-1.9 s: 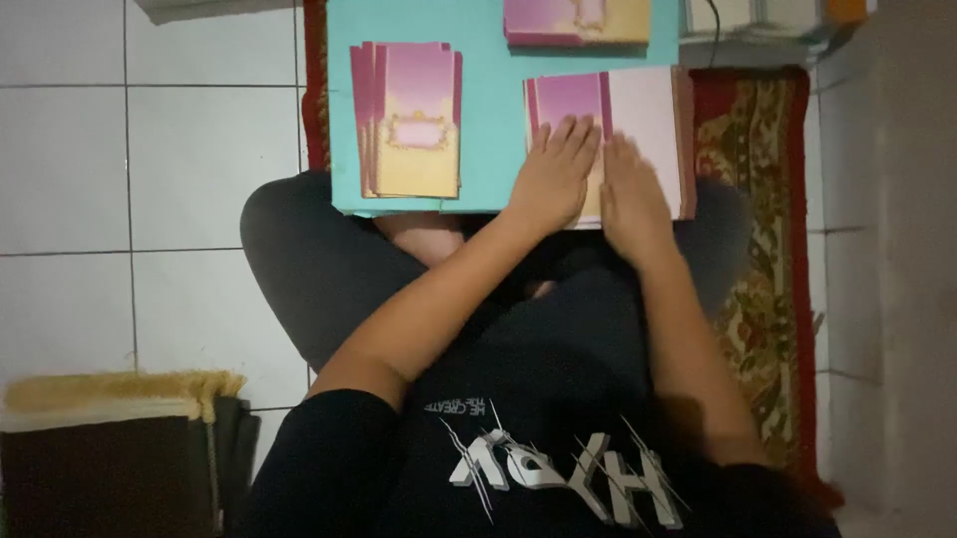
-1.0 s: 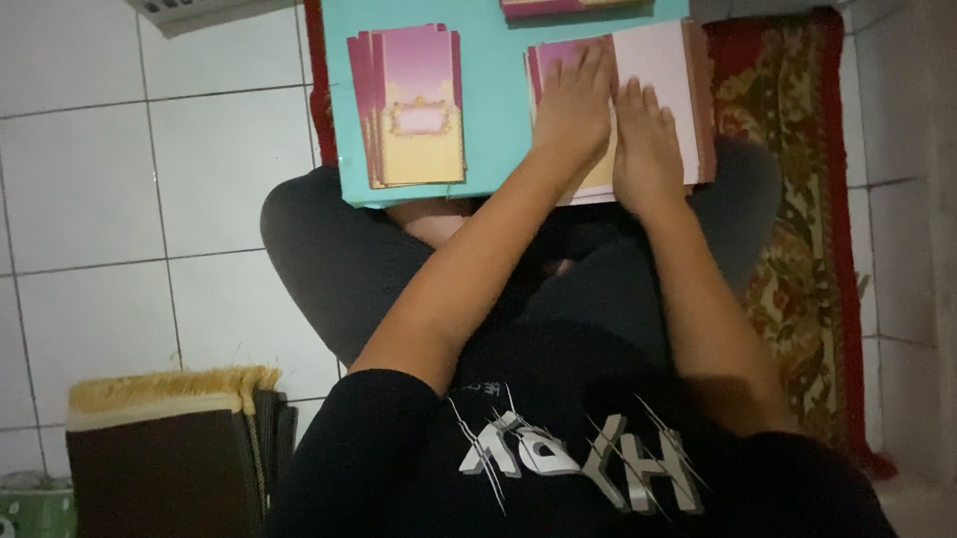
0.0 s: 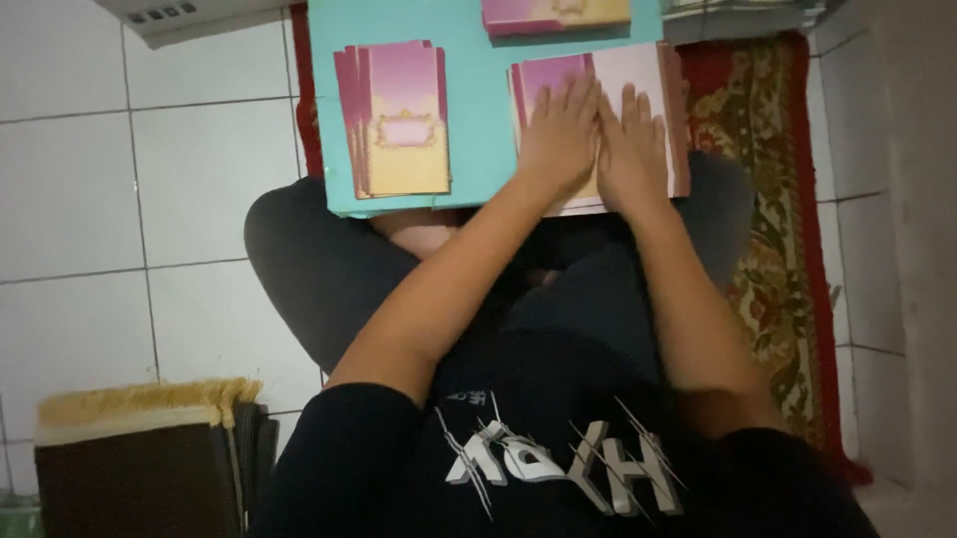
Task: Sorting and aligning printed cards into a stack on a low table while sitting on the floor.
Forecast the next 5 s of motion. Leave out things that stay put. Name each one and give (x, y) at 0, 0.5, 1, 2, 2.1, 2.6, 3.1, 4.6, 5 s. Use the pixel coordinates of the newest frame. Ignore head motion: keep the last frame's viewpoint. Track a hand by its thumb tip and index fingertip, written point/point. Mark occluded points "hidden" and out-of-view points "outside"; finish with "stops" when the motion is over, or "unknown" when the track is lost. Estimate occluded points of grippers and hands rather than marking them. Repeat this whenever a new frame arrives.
pink and yellow printed card: (562, 130) (565, 129) (557, 124) (559, 125) (561, 127) (560, 134) (458, 123) (403, 123) (403, 123)
pink and yellow printed card: (634, 78) (634, 78) (634, 78) (634, 78) (634, 78) (634, 78) (634, 78) (561, 116) (561, 130)
left hand: (598, 125)/(596, 82) (595, 94)/(599, 41) (583, 104)/(582, 52) (583, 97)/(584, 53) (584, 103)/(584, 55) (603, 182)/(620, 134) (503, 189)/(518, 164) (543, 110)/(524, 61) (584, 161)/(595, 108)
right hand: (608, 139)/(602, 94) (616, 191)/(596, 142) (614, 189)/(590, 134) (585, 89)/(585, 49) (583, 87)/(585, 48) (611, 174)/(607, 132) (612, 174)/(616, 136) (603, 193)/(590, 162) (611, 163)/(597, 117)

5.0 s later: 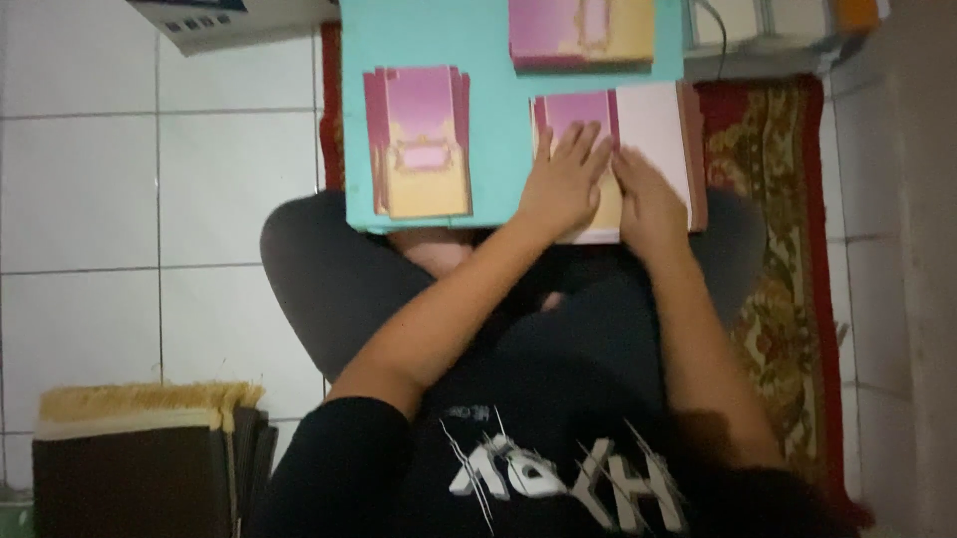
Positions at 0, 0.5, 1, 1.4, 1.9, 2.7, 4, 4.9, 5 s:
pink and yellow printed card: (582, 164) (582, 157) (581, 156) (580, 158) (582, 157) (583, 153) (581, 159) (574, 184) (564, 190)
left hand: (597, 187)/(610, 137) (615, 145)/(611, 102) (610, 146)/(609, 96) (611, 140)/(609, 96) (616, 137)/(612, 90) (611, 136)/(616, 93) (607, 135)/(619, 88) (578, 234)/(611, 211) (551, 247)/(591, 219)
right hand: (623, 191)/(612, 146) (630, 187)/(617, 144) (630, 202)/(622, 152) (618, 158)/(616, 113) (619, 146)/(618, 101) (628, 146)/(621, 103) (635, 185)/(625, 140) (636, 117)/(629, 84) (633, 117)/(629, 85)

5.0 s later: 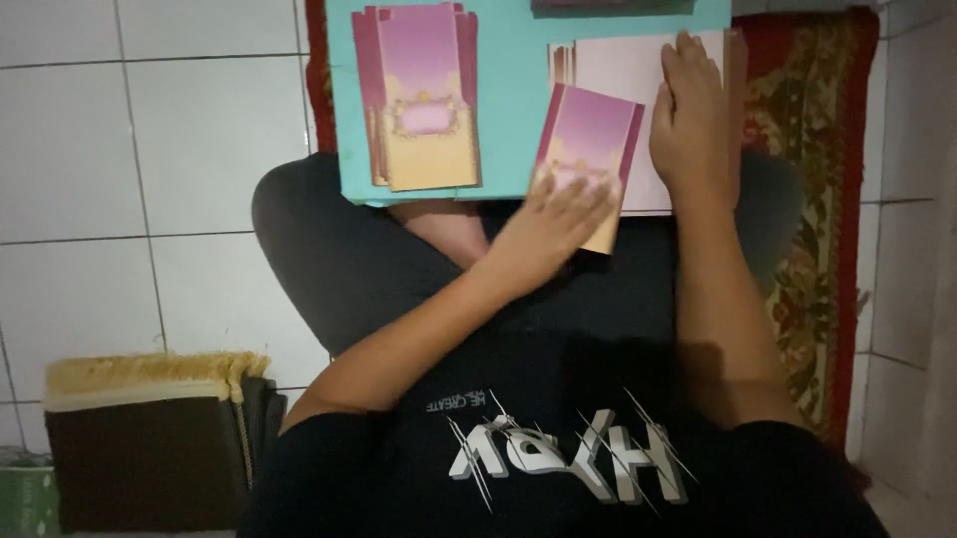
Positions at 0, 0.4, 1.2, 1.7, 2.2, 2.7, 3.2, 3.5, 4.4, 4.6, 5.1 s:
pink and yellow printed card: (583, 167) (408, 97) stops
pink and yellow printed card: (643, 108) (643, 108) (678, 128) (616, 128) (609, 138) (612, 133) (612, 130) (616, 136) stops
left hand: (566, 229)/(613, 201) (438, 158)/(461, 116) (656, 187)/(663, 137) (642, 138)/(660, 90) (638, 130)/(647, 80) (647, 110)/(654, 58) (645, 107)/(649, 47) (644, 101)/(649, 47) (655, 97)/(658, 43) (650, 111)/(656, 54) (652, 116)/(657, 62)
right hand: (668, 82)/(666, 43) (691, 117)/(728, 64) (742, 167)/(762, 125) (657, 161)/(645, 152) (652, 128)/(654, 73) (659, 139)/(660, 89) (664, 171)/(658, 121) (656, 118)/(662, 64) (662, 151)/(661, 101) (657, 99)/(662, 46) (661, 153)/(662, 105)

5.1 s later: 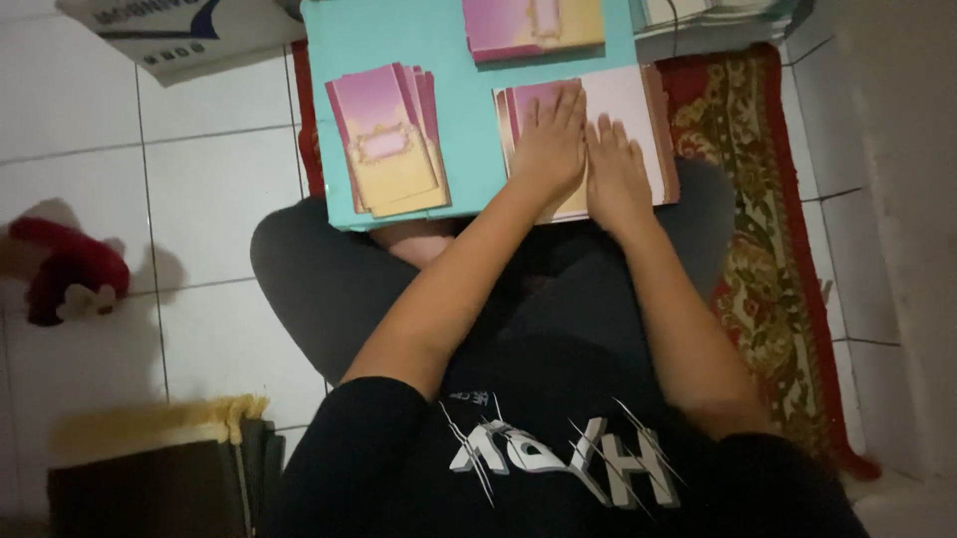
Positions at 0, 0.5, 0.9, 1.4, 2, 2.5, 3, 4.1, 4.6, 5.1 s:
left hand: (584, 134)/(581, 92) (587, 134)/(580, 83) (583, 152)/(582, 113) (584, 155)/(582, 119) (581, 162)/(582, 121) (587, 150)/(583, 110) (583, 153)/(580, 112) (579, 137)/(577, 98) (579, 122)/(573, 80) (576, 121)/(569, 80)
right hand: (595, 160)/(589, 123) (600, 185)/(592, 145) (581, 135)/(588, 97) (591, 143)/(588, 101) (584, 135)/(586, 99) (583, 146)/(586, 108) (584, 150)/(587, 112) (580, 137)/(582, 103) (582, 138)/(584, 97) (590, 156)/(582, 114)

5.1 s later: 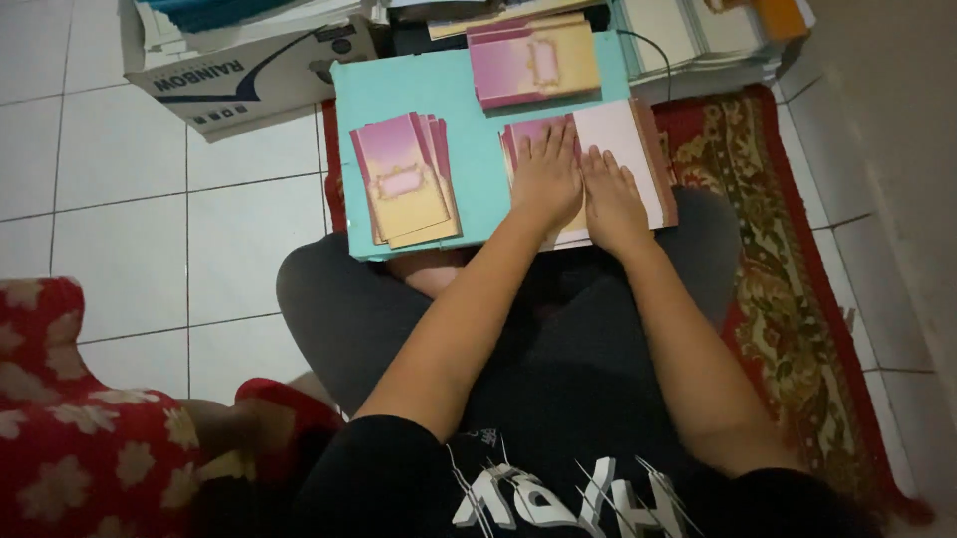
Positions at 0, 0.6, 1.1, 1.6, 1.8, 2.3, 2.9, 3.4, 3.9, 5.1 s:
right hand: (592, 190)/(583, 153) (595, 197)/(584, 163) (595, 200)/(585, 163) (594, 201)/(584, 166) (597, 205)/(586, 168) (592, 187)/(583, 152) (594, 190)/(581, 156) (575, 159)/(572, 124) (591, 183)/(582, 150) (585, 172)/(577, 140)

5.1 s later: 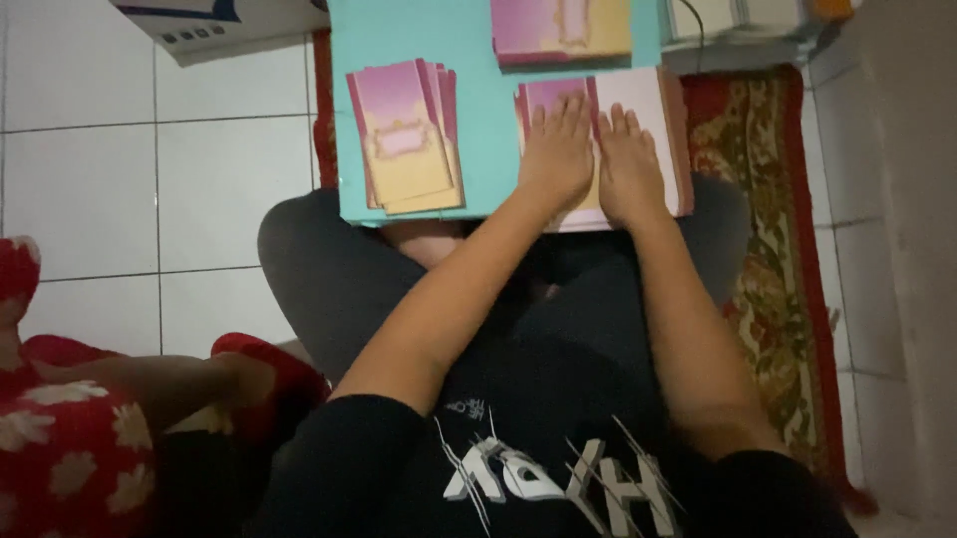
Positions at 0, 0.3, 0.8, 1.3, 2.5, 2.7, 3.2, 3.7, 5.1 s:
pink and yellow printed card: (564, 146) (564, 147) (562, 145) (560, 146) (561, 144) (562, 143) (560, 144) (535, 205) (409, 135)
left hand: (590, 139)/(586, 98) (592, 137)/(589, 96) (595, 137)/(589, 94) (594, 137)/(589, 95) (600, 151)/(598, 111) (600, 145)/(595, 105) (602, 152)/(594, 108) (579, 287)/(575, 196) (605, 172)/(612, 129)
right hand: (606, 150)/(601, 112) (599, 120)/(597, 80) (613, 187)/(607, 145) (602, 145)/(603, 111) (604, 156)/(604, 119) (608, 160)/(605, 121) (607, 145)/(600, 111) (622, 159)/(609, 123) (644, 166)/(686, 124)

